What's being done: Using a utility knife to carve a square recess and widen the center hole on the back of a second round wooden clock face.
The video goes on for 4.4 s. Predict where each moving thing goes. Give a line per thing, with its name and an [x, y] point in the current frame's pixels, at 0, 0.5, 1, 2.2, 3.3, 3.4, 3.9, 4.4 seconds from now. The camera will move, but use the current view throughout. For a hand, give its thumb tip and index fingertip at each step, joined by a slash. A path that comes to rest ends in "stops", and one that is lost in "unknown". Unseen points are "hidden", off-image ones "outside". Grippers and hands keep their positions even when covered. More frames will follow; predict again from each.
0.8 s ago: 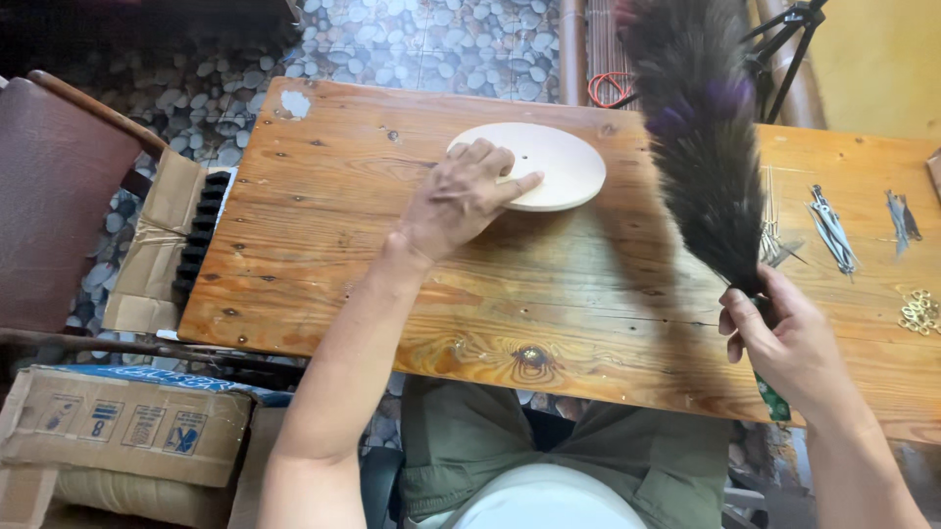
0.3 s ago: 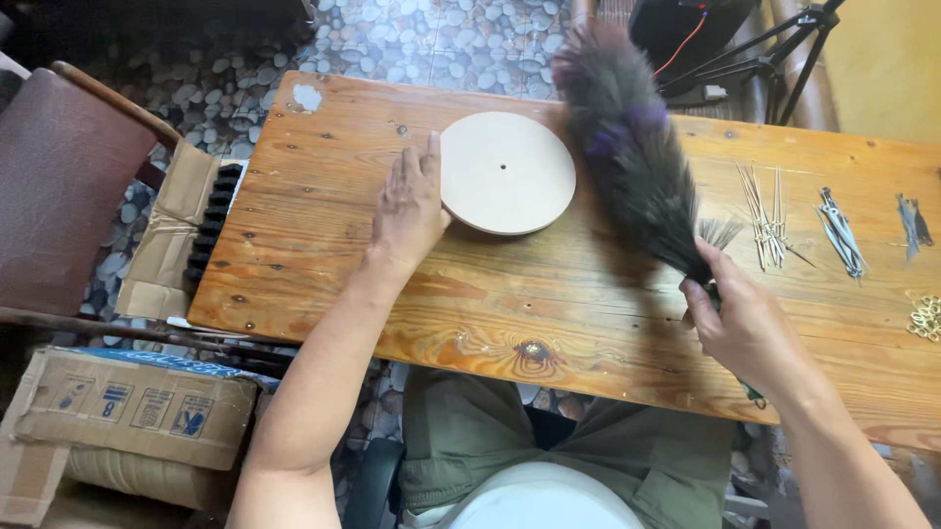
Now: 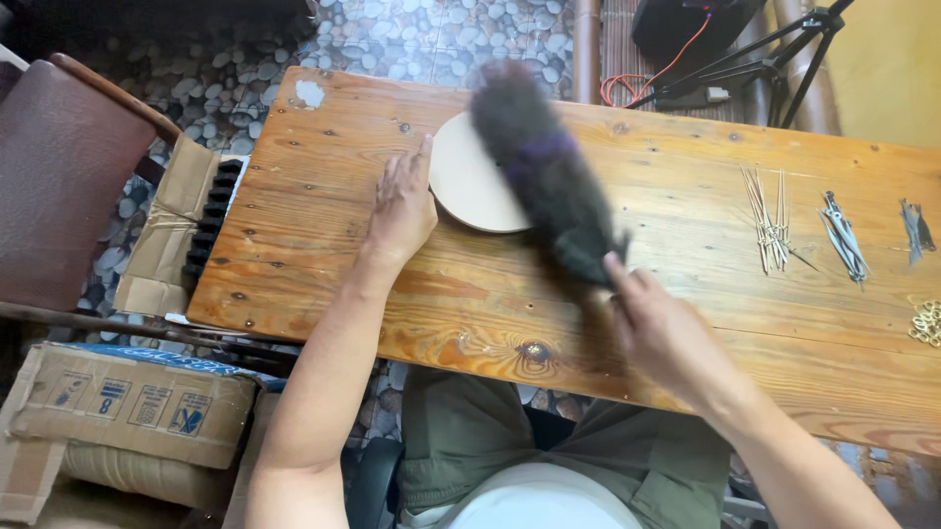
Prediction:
round wooden clock face: [493, 170] [493, 170] [493, 170] [509, 177] [471, 73] [453, 80] [444, 100] [477, 107]
black feather duster: [556, 188] [619, 125] [686, 157] [600, 262] [289, 228] [416, 172] [622, 185] [621, 198]
left hand: [424, 205]/[428, 151] [401, 139]/[387, 114] [370, 111]/[399, 129] [485, 146]/[442, 144] [373, 42]/[358, 55] [350, 47]/[337, 57] [353, 102]/[355, 107] [385, 107]/[393, 101]
right hand: [619, 317]/[607, 265] [631, 278]/[638, 230] [716, 283]/[730, 240] [640, 415]/[638, 354] [449, 311]/[437, 304] [519, 237]/[489, 205] [689, 300]/[687, 254] [666, 337]/[665, 290]

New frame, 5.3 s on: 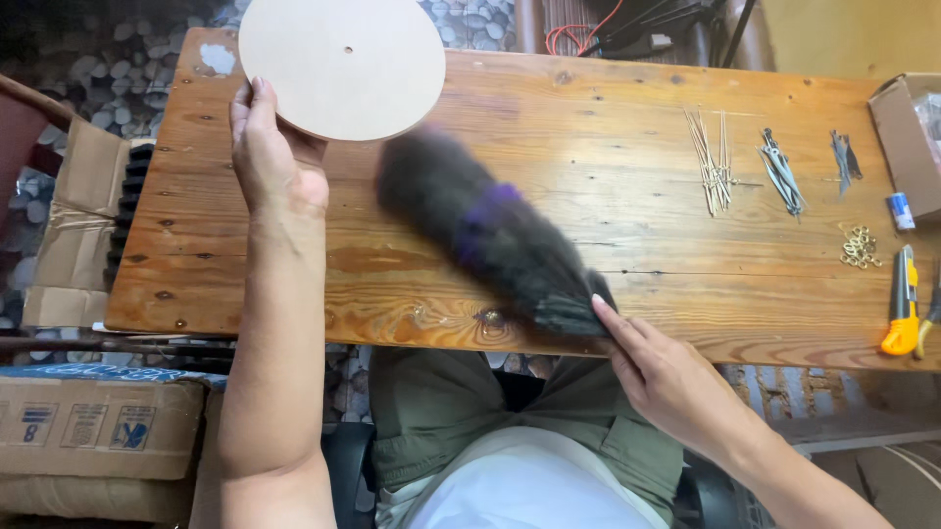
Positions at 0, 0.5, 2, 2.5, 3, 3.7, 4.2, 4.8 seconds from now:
round wooden clock face: [344, 53] [359, 61] [425, 110] [507, 124] [561, 176] [554, 178] [552, 185] [550, 190]
black feather duster: [503, 242] [557, 241] hidden hidden hidden hidden hidden hidden
left hand: [261, 86]/[261, 75] [271, 97]/[272, 83] [342, 131]/[339, 115] [424, 115]/[428, 109] [494, 125]/[506, 119] [539, 193]/[471, 99] [548, 222]/[452, 115] [536, 200]/[462, 130]
right hand: [617, 357]/[602, 299] [641, 386]/[625, 325] unknown

